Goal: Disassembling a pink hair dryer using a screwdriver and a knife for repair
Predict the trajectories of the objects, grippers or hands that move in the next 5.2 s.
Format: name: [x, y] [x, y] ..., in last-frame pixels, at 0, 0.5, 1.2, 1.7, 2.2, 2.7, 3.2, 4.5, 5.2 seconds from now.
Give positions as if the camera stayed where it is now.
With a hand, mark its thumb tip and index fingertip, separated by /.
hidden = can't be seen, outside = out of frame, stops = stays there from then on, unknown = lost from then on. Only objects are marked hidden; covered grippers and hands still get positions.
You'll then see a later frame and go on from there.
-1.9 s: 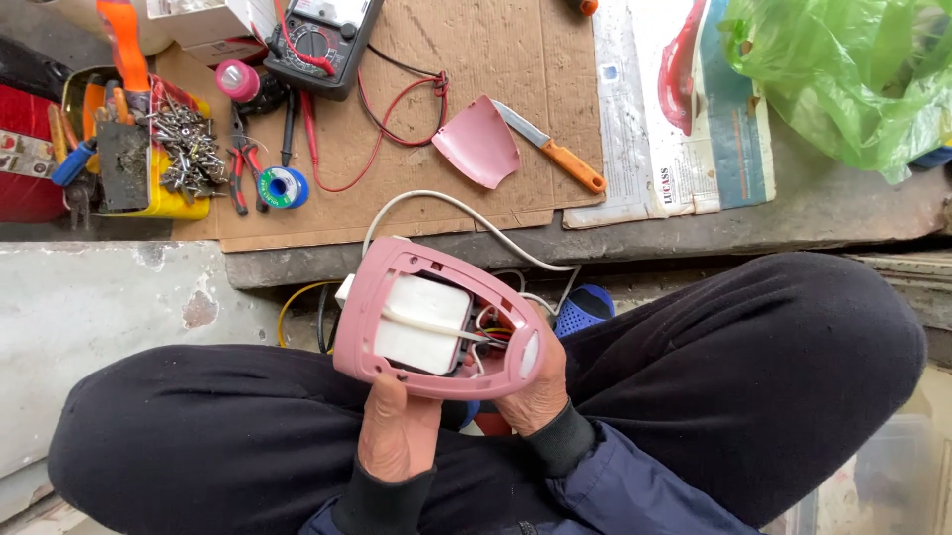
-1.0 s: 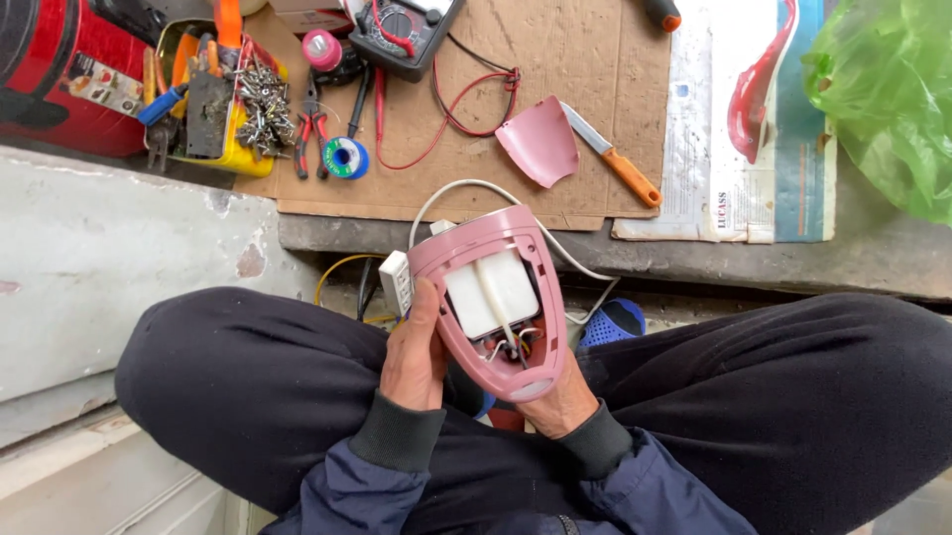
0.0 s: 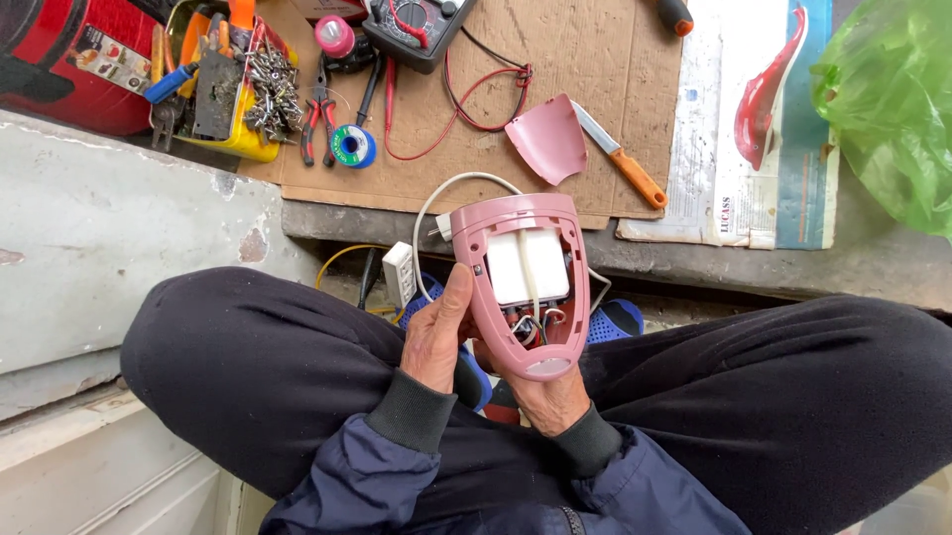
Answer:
pink hair dryer with white cord: [524, 285] [523, 285] [520, 271] [523, 265] [530, 261] [533, 251] stops
left hand: [462, 267]/[486, 299] [459, 272]/[485, 298] [461, 271]/[495, 277] [475, 273]/[504, 286] [495, 276]/[511, 265] [513, 263]/[510, 251] [518, 268]/[512, 252] [505, 270]/[505, 251] [489, 283]/[501, 261]
right hand: [482, 344]/[520, 270] [482, 347]/[528, 263] [490, 346]/[492, 327] [502, 335]/[508, 315] [514, 321]/[510, 297] [506, 299]/[511, 285] [507, 298]/[513, 286] [506, 298]/[513, 282] [502, 329]/[514, 305]

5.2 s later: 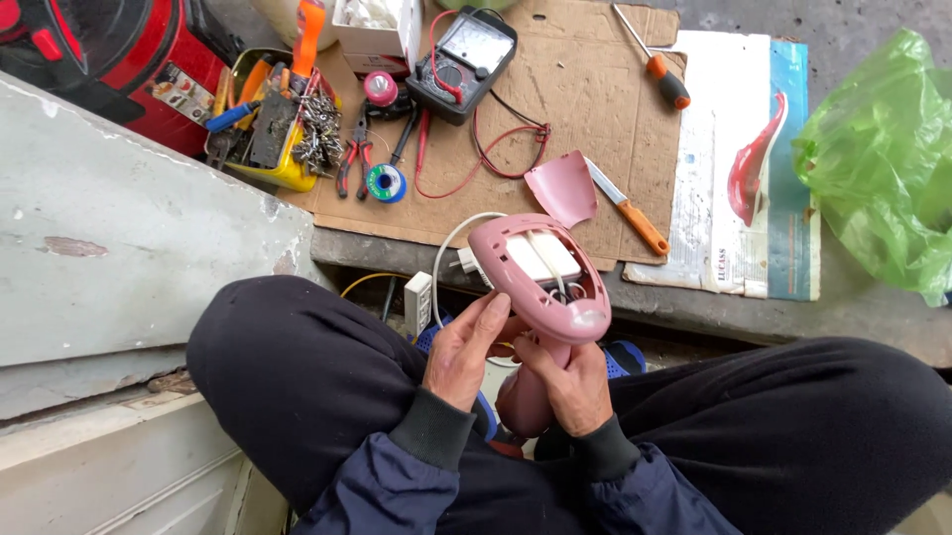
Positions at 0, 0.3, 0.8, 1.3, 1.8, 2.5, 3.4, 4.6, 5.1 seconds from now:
pink hair dryer with white cord: [541, 282] [546, 286] [529, 305] [522, 310] [521, 314] [525, 315] [529, 315] [511, 298] [509, 287]
left hand: [508, 306]/[516, 289] [489, 292]/[512, 285] [470, 276]/[484, 283] [469, 274]/[476, 285] [468, 273]/[478, 283] [470, 317]/[487, 285] [483, 346]/[489, 282] [480, 330]/[474, 273] [505, 329]/[472, 272]
right hand: [515, 353]/[525, 332] [526, 360]/[531, 332] [473, 335]/[534, 246] [467, 319]/[511, 249] [520, 345]/[540, 307] [513, 391]/[525, 359] [489, 359]/[523, 294] [487, 343]/[513, 312] [488, 352]/[506, 335]

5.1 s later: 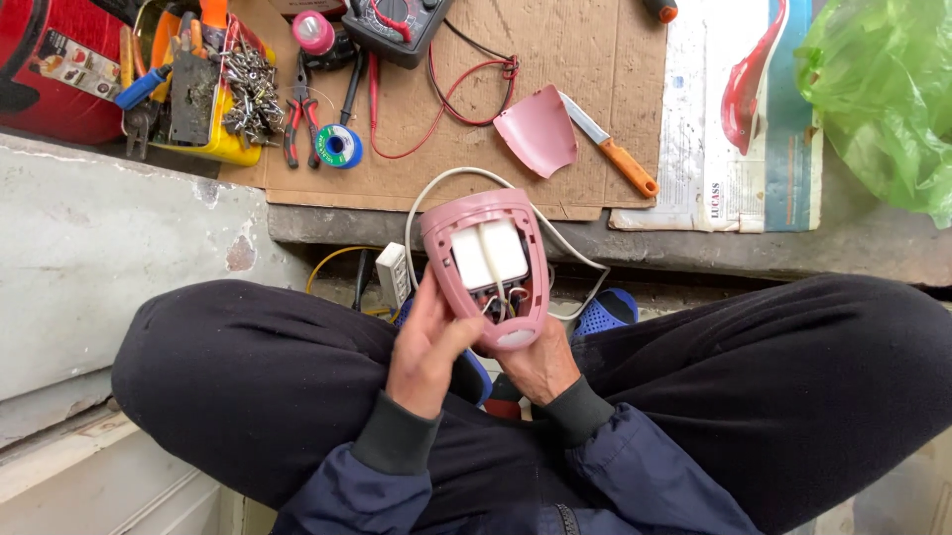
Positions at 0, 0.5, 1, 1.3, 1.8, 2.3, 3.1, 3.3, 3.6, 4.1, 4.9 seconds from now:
pink hair dryer with white cord: [488, 267] [490, 269] [493, 275] [503, 283] [548, 279] [595, 270] [385, 164] [444, 187] [510, 218] [560, 197] [574, 249]
orange and black screwdriver: [659, 7] [659, 7] [659, 7] [659, 7] [659, 7] [659, 7] [659, 7] [659, 7] outside outside [706, 183]
left hand: [481, 323]/[444, 257] [515, 354]/[442, 268] [525, 365]/[435, 272] [469, 359]/[451, 278] [535, 319]/[538, 262] [566, 304]/[605, 249] [362, 170]/[401, 140] [434, 208]/[458, 185] [506, 242]/[502, 224] [559, 215]/[562, 207] [602, 281]/[561, 211]
right hand: [473, 336]/[490, 315] [481, 347]/[494, 325] [490, 354]/[500, 331] [492, 350]/[498, 339] [511, 346]/[535, 297] [562, 344]/[593, 278] [632, 175]/[636, 150] [705, 67]/[719, 53] [672, 26]/[696, 0] [811, 38]/outside [844, 171]/outside

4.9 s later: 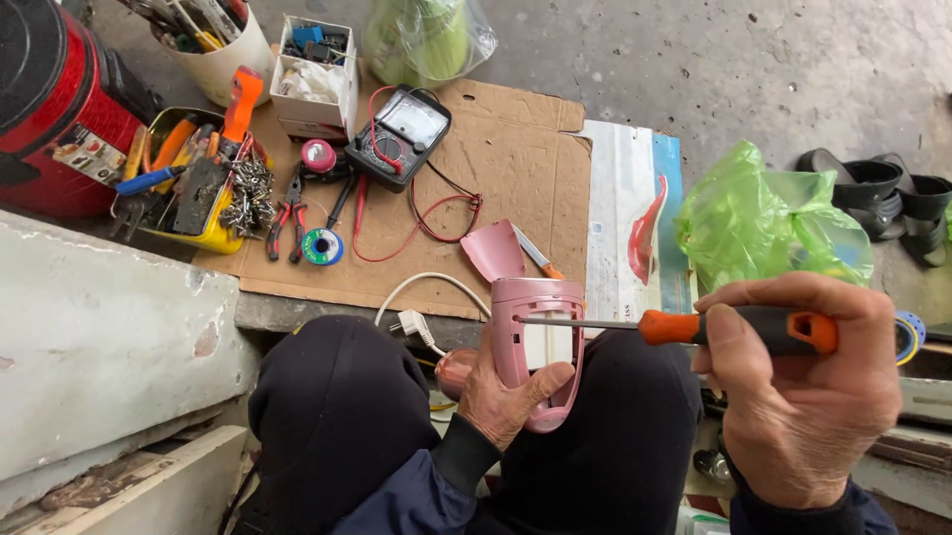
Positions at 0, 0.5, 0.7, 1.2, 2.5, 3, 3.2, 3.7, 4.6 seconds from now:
pink hair dryer with white cord: [537, 349] [531, 336] [528, 332] [528, 344] [533, 352] [531, 354] [531, 355] [530, 353] [533, 345]
orange and black screwdriver: [669, 327] [658, 301] [679, 303] [687, 337] [687, 340] [677, 333] [675, 326] [668, 320] [681, 299]
left hand: [564, 376]/[523, 317] [568, 366]/[500, 283] [566, 358]/[495, 269] [560, 377]/[494, 285] [574, 402]/[507, 292] [567, 390]/[506, 294] [542, 365]/[502, 293] [522, 349]/[502, 289] [517, 338]/[512, 301]
right hand: [725, 321]/[784, 293] [706, 282]/[740, 276] [737, 279]/[750, 297] [746, 344]/[755, 332] [752, 356]/[755, 319] [738, 340]/[757, 295] [741, 358]/[737, 283] [728, 349]/[720, 267] [735, 310]/[714, 236]

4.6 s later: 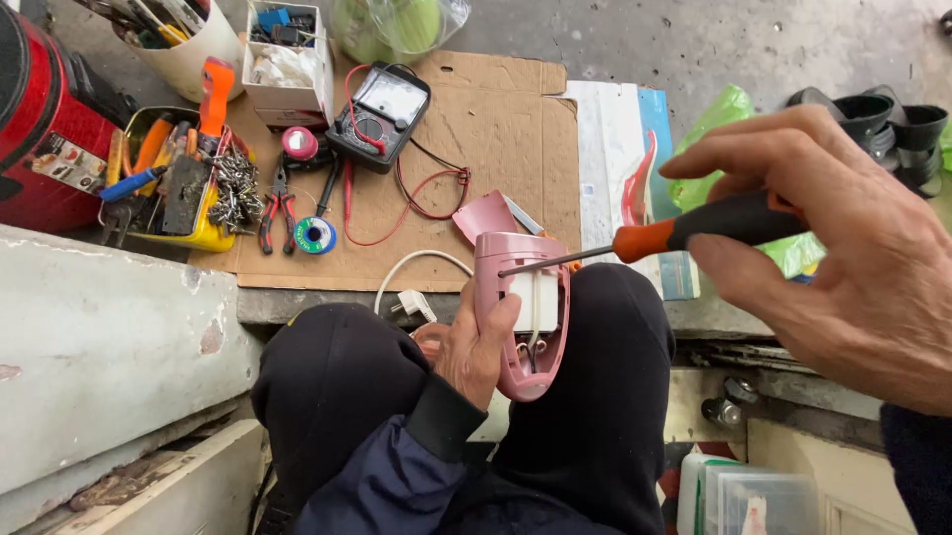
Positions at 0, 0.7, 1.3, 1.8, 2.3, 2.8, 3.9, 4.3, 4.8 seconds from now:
pink hair dryer with white cord: [524, 312] [525, 314] [524, 309] [522, 309] [521, 311] [521, 294] [492, 199] [495, 214] [509, 218]
orange and black screwdriver: [643, 241] [633, 243] [579, 237] [626, 202] [640, 220] [649, 218] [570, 205] [593, 186] [617, 241]
left hand: [506, 305]/[501, 271] [505, 304]/[505, 282] [505, 306]/[504, 278] [502, 307]/[502, 274] [502, 305]/[502, 273] [500, 282]/[500, 260] [475, 155]/[471, 178] [476, 170]/[469, 188] [489, 195]/[503, 207]
right hand: [708, 251]/[682, 179] [685, 238]/[667, 197] [614, 238]/[630, 222] [555, 255]/[565, 242] [552, 255]/[561, 243] [560, 251]/[561, 235] [557, 185]/[550, 205] [574, 173]/[569, 203] [600, 234]/[584, 251]

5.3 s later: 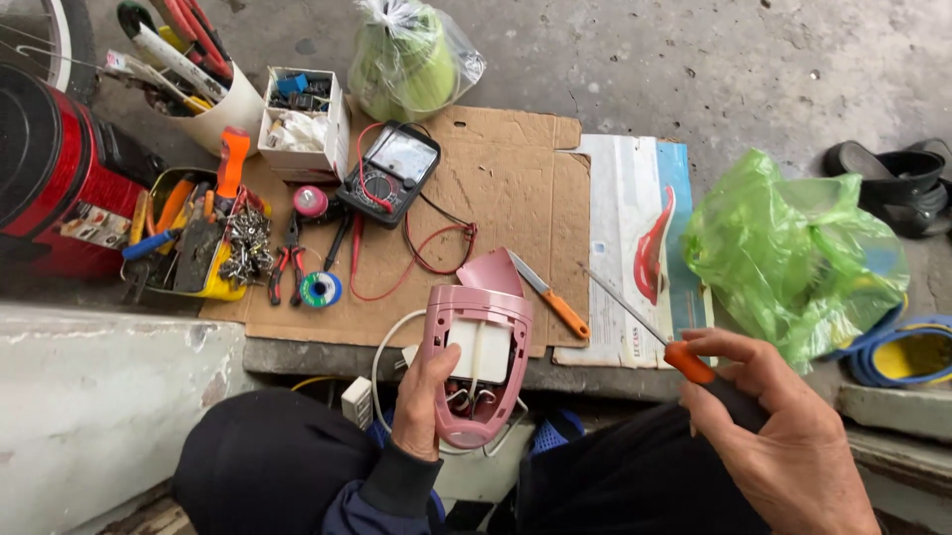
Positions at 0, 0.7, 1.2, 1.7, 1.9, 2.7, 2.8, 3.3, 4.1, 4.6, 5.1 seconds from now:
pink hair dryer with white cord: [476, 364] [464, 391] [461, 392] [462, 397] [463, 397] [465, 387] [463, 384] [461, 381] [474, 323] [469, 299] [468, 302]
orange and black screwdriver: [687, 361] [630, 425] [583, 438] [565, 411] [564, 408] [559, 404] [553, 406] [544, 396] [562, 257] [572, 207] [573, 180]
left hand: [445, 355]/[462, 326] [417, 368]/[451, 344] [407, 369]/[446, 347] [404, 373]/[457, 355] [404, 372]/[452, 358] [401, 369]/[435, 353] [395, 369]/[435, 351] [393, 366]/[432, 346] [413, 296]/[469, 288] [422, 269]/[455, 270] [423, 270]/[452, 274]
right hand: [688, 400]/[689, 353] [657, 457]/[681, 425] [614, 473]/[610, 447] [573, 400]/[622, 399] [563, 403]/[622, 402] [557, 418]/[607, 399] [568, 421]/[577, 389] [580, 425]/[536, 366] [583, 242]/[565, 199] [563, 181]/[582, 158] [568, 126]/[586, 129]

